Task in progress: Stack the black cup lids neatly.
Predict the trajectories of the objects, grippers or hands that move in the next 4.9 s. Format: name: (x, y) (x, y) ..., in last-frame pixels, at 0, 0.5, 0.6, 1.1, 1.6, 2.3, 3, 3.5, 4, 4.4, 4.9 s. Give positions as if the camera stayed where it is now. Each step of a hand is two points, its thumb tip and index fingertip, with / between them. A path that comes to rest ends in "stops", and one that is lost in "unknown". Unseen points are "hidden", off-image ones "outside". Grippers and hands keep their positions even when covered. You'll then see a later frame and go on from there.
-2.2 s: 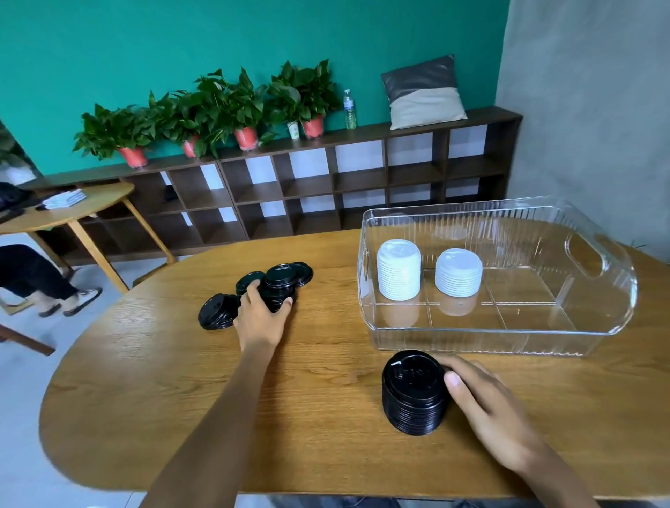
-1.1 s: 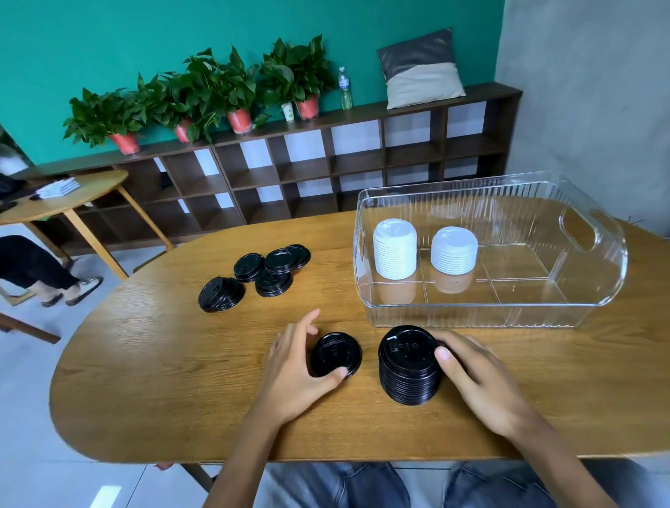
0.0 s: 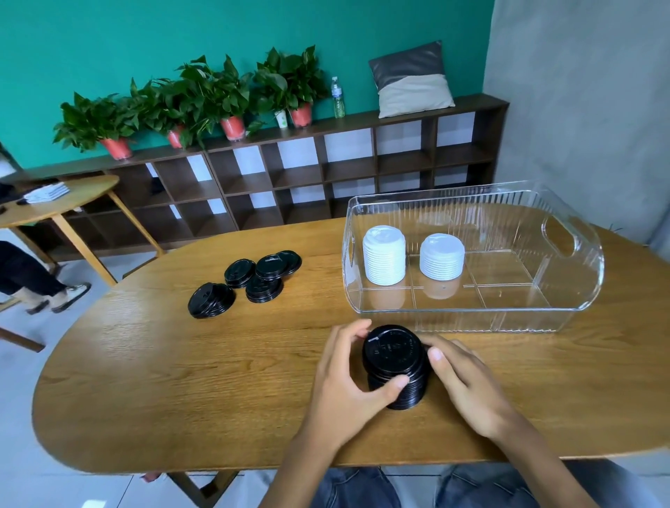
black cup lid: (264, 288) (264, 288) (264, 288) (264, 288) (263, 287) (308, 347) (378, 346) (397, 350) stops
black cup lid: hidden hidden hidden hidden hidden (275, 310) (275, 310) (275, 310) (275, 310) (277, 310) (287, 321)
left hand: (407, 378)/(376, 322) (404, 379)/(378, 324) (404, 382)/(375, 323) (408, 387)/(381, 326) (273, 293)/(243, 279) (314, 367)/(296, 309) (377, 368)/(350, 307) (402, 374)/(374, 315) (402, 384)/(379, 326) (297, 311)/(270, 292) (303, 321)/(266, 295)
right hand: (433, 346)/(405, 335) (427, 349)/(406, 339) (426, 350)/(406, 338) (429, 349)/(406, 337) (431, 347)/(407, 332) (427, 349)/(407, 337) (435, 346)/(408, 333) (425, 350)/(406, 341) (421, 355)/(406, 340) (430, 348)/(406, 335) (429, 350)/(407, 339)

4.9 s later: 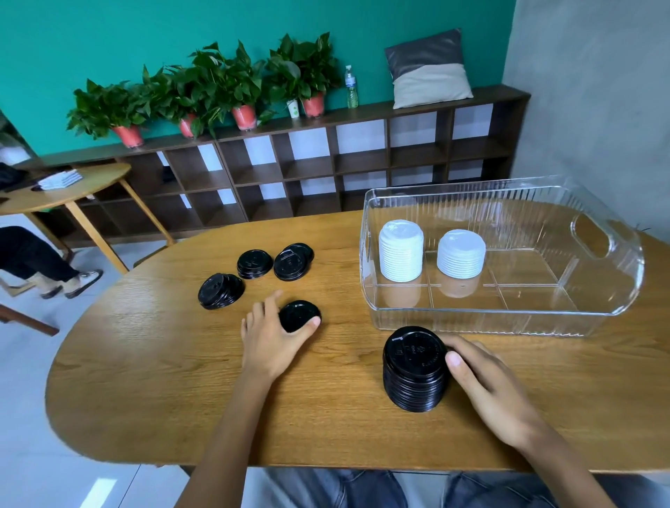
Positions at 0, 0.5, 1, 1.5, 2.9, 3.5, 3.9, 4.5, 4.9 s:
black cup lid: (299, 316) (306, 324) (413, 342) (416, 350) stops
black cup lid: (291, 265) (291, 265) (291, 265) (291, 265) (289, 261) (340, 352) stops
left hand: (316, 317)/(278, 289) (314, 338)/(291, 289) (417, 370)/(386, 304) (423, 377)/(395, 313) (309, 264)/(273, 254) (342, 384)/(334, 308) (346, 370)/(328, 310) (343, 363)/(327, 303) (350, 366)/(324, 302)

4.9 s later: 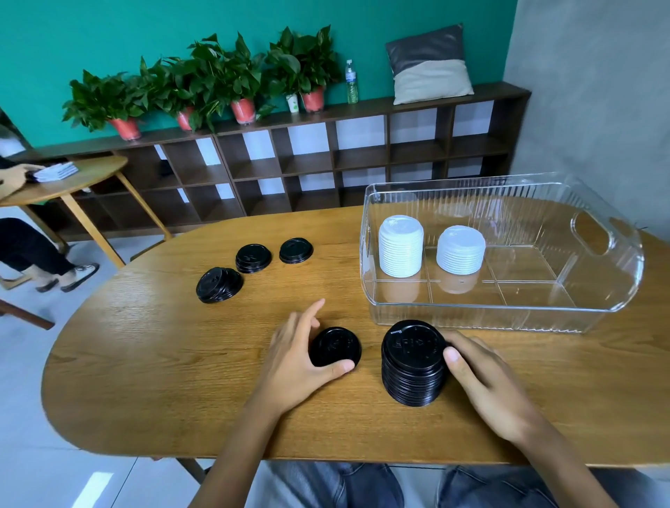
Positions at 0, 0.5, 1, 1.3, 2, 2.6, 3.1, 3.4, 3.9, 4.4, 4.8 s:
black cup lid: (336, 348) (338, 340) (415, 343) (414, 344) (414, 345) (414, 345) (414, 345) (414, 345) hidden hidden hidden
black cup lid: (295, 250) (295, 250) (295, 250) (295, 250) (295, 250) (312, 279) (326, 324) (329, 325) (412, 337) (415, 339) (417, 341)
left hand: (350, 361)/(324, 296) (343, 362)/(322, 296) (420, 368)/(394, 297) (421, 373)/(395, 299) (313, 283)/(284, 262) (324, 288)/(283, 259) (342, 337)/(299, 285) (336, 340)/(307, 286) (406, 364)/(380, 298) (411, 367)/(393, 297) (414, 375)/(401, 300)

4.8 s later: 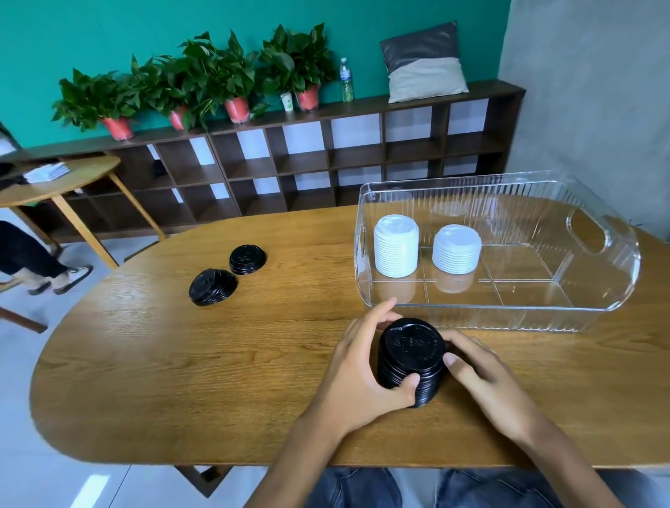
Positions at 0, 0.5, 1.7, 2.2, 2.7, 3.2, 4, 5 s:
black cup lid: (204, 285) (204, 285) (312, 354) (321, 351) (375, 336) (412, 339) stops
black cup lid: hidden hidden (212, 283) (212, 283) (212, 283) (212, 283) (212, 283) (305, 343)
left hand: (410, 377)/(396, 301) (402, 369)/(383, 306) (321, 379)/(309, 305) (320, 369)/(300, 304) (362, 360)/(336, 296) (395, 361)/(383, 294) (301, 315)/(277, 280) (310, 368)/(285, 303)
right hand: (443, 353)/(423, 337) (448, 351)/(425, 332) (450, 347)/(425, 329) (450, 347)/(423, 332) (455, 343)/(426, 326) (450, 346)/(422, 333) (458, 344)/(427, 328) (444, 347)/(422, 331)

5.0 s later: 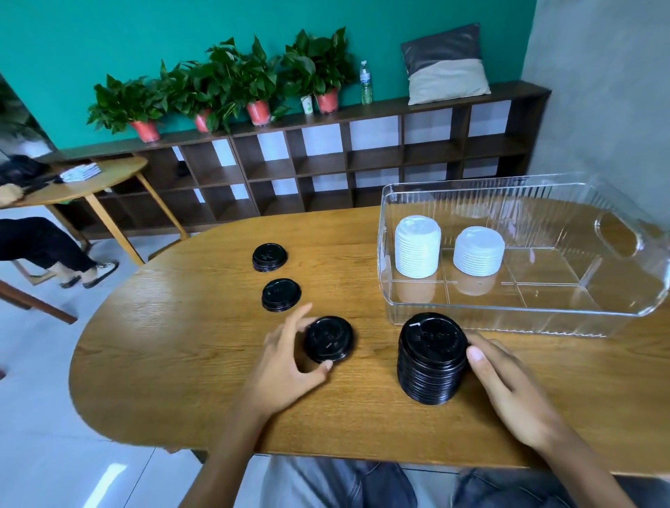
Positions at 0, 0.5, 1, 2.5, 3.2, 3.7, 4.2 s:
black cup lid: (329, 338) (336, 348) (338, 345) (434, 339) stops
black cup lid: (281, 294) (281, 294) (281, 294) (281, 294) (284, 293) (325, 326) (341, 330)
left hand: (332, 363)/(308, 300) (323, 361)/(316, 299) (338, 361)/(319, 302) (425, 366)/(421, 299) (307, 295)/(267, 275) (327, 334)/(306, 280) (324, 345)/(318, 290)

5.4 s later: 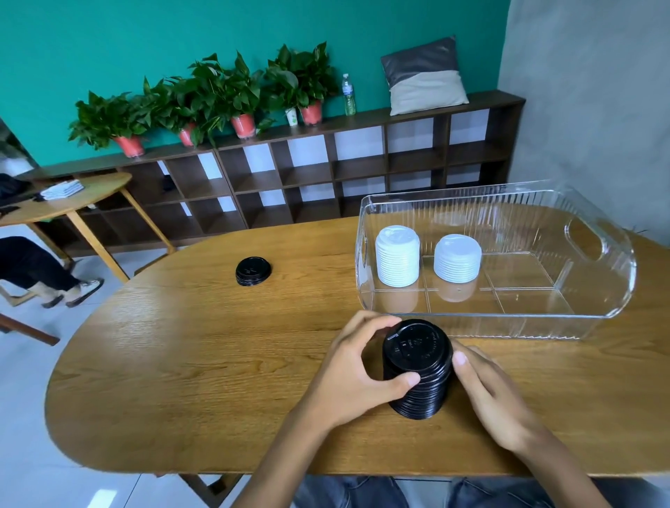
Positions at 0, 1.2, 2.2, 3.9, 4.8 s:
black cup lid: (252, 270) (252, 270) (252, 270) hidden (370, 338)

